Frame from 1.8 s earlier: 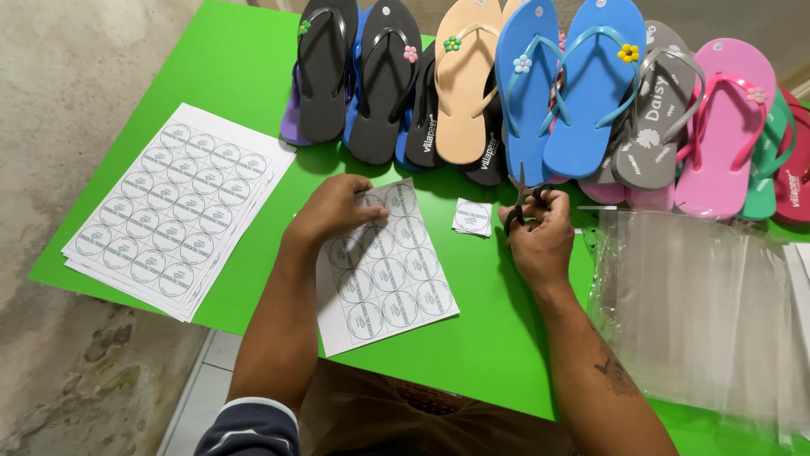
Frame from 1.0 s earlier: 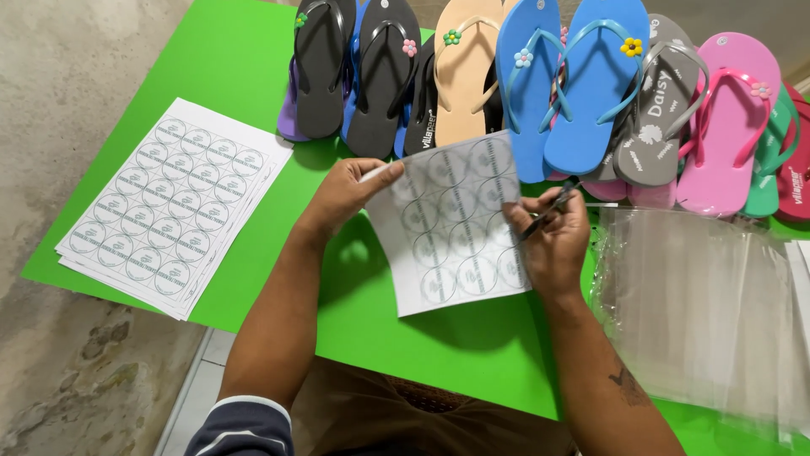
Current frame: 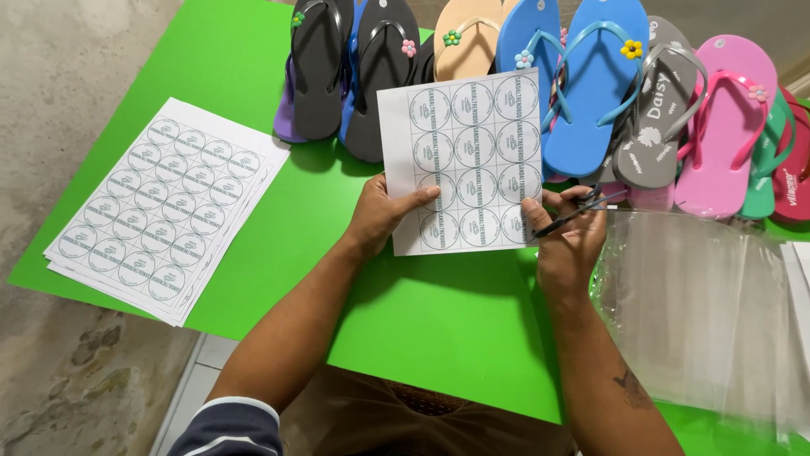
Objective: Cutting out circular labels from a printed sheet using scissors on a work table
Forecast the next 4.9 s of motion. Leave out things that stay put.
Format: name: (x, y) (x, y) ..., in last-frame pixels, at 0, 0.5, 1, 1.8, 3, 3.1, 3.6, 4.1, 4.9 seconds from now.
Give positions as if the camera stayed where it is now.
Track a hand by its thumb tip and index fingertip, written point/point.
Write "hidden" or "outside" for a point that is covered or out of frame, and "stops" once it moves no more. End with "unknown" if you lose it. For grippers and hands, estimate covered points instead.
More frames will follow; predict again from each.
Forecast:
white sheet with twelve circular labels: (463, 165) (469, 161) (468, 159) (411, 101) (437, 124) stops
black-handled scissors: (578, 210) (579, 210) (580, 209) (527, 223) (485, 247) stops
left hand: (442, 190)/(430, 187) (447, 183)/(438, 177) (444, 183)/(435, 176) (396, 134)/(384, 131) (416, 154)/(409, 153) stops
right hand: (527, 197)/(566, 197) (533, 196)/(571, 194) (531, 195)/(572, 194) (515, 223)/(496, 252) (469, 252)/(476, 294) stops

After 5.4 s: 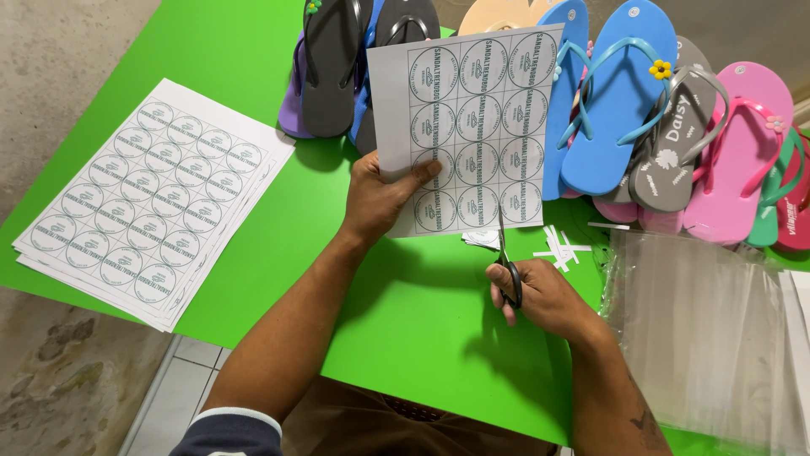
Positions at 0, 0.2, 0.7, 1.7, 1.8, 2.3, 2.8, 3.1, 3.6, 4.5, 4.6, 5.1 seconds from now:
white sheet with twelve circular labels: (463, 134) (462, 134) (459, 134) (460, 133) (463, 137) (468, 139) (467, 139) (468, 139) (466, 140) (474, 148) stops
left hand: (442, 163)/(434, 163) (442, 163)/(434, 162) (441, 168)/(430, 162) (441, 170)/(428, 162) (441, 171)/(428, 163) (449, 179)/(440, 166) (447, 178)/(439, 166) (446, 179)/(438, 166) (446, 177)/(437, 167) (452, 185)/(441, 174) stops

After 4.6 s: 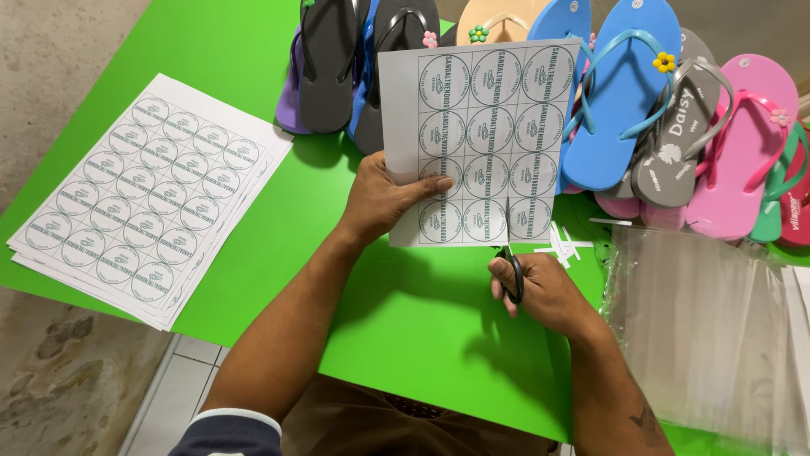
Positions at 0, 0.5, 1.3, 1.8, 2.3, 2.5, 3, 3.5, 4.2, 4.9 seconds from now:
white sheet with twelve circular labels: (475, 144) (474, 144) (470, 144) (478, 155) (477, 154) (477, 154) (477, 153) (482, 165) stops
left hand: (452, 183)/(441, 170) (452, 182)/(441, 170) (452, 180)/(436, 167) (455, 193)/(446, 178) (455, 192)/(444, 177) (455, 191)/(444, 177) (454, 190)/(444, 175) (462, 200)/(452, 184) stops

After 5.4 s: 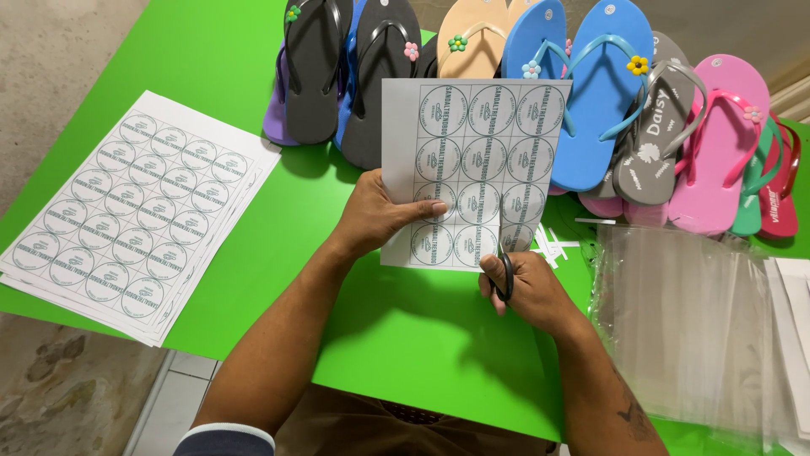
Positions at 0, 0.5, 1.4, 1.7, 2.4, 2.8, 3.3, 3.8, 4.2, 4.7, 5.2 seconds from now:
white sheet with twelve circular labels: (467, 174) (469, 177) (465, 178) (463, 177) (469, 185) (471, 184) (471, 185) (470, 186) (470, 186) (464, 189) (469, 199)
right hand: (479, 253)/(483, 298) (483, 249)/(484, 297) (477, 249)/(483, 295) (476, 252)/(482, 296) (484, 249)/(485, 295) (485, 249)/(485, 296) (481, 246)/(492, 301) (482, 247)/(489, 297) (482, 248)/(487, 297) (477, 260)/(486, 297) (484, 256)/(498, 305)

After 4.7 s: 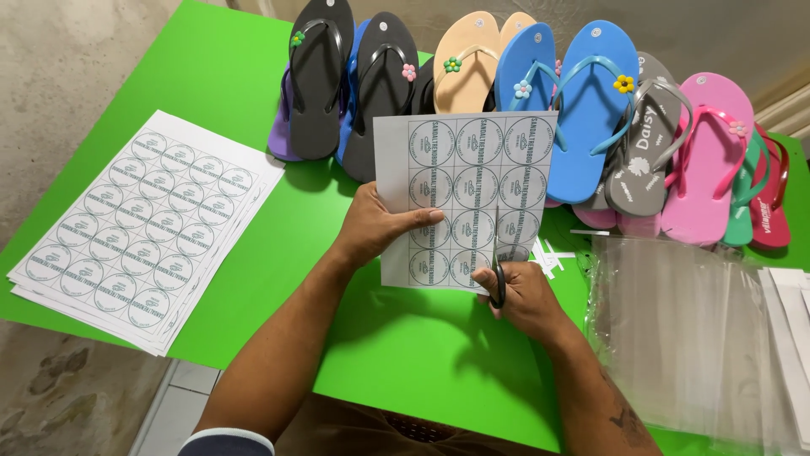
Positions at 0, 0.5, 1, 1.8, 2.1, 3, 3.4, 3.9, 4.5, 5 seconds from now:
white sheet with twelve circular labels: (459, 201) (465, 212) (464, 212) (464, 211) (463, 211) (466, 224) stops
left hand: (446, 214)/(433, 204) (449, 228)/(442, 210) (448, 228)/(441, 211) (447, 228)/(439, 209) (447, 226)/(439, 209) (453, 230)/(444, 213) (451, 229)/(442, 212) (451, 230)/(442, 210) (447, 228)/(439, 212) (448, 219)/(438, 211)

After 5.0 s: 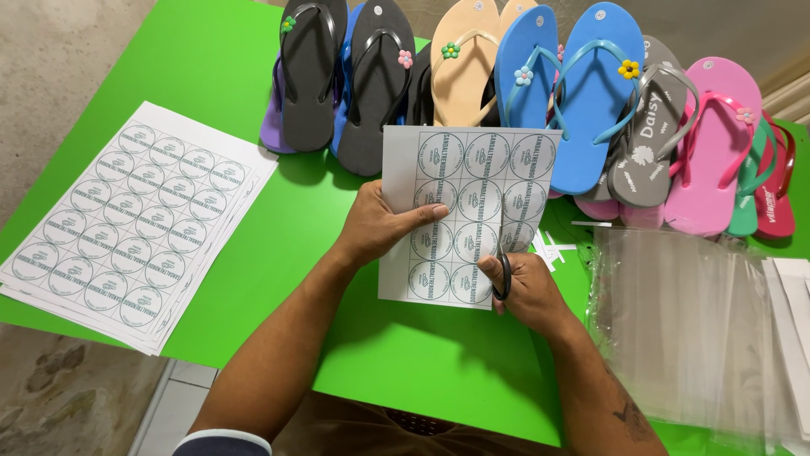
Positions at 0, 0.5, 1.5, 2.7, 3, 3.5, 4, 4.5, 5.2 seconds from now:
white sheet with twelve circular labels: (461, 215) (466, 230) (464, 229) (455, 231) (459, 242) stops

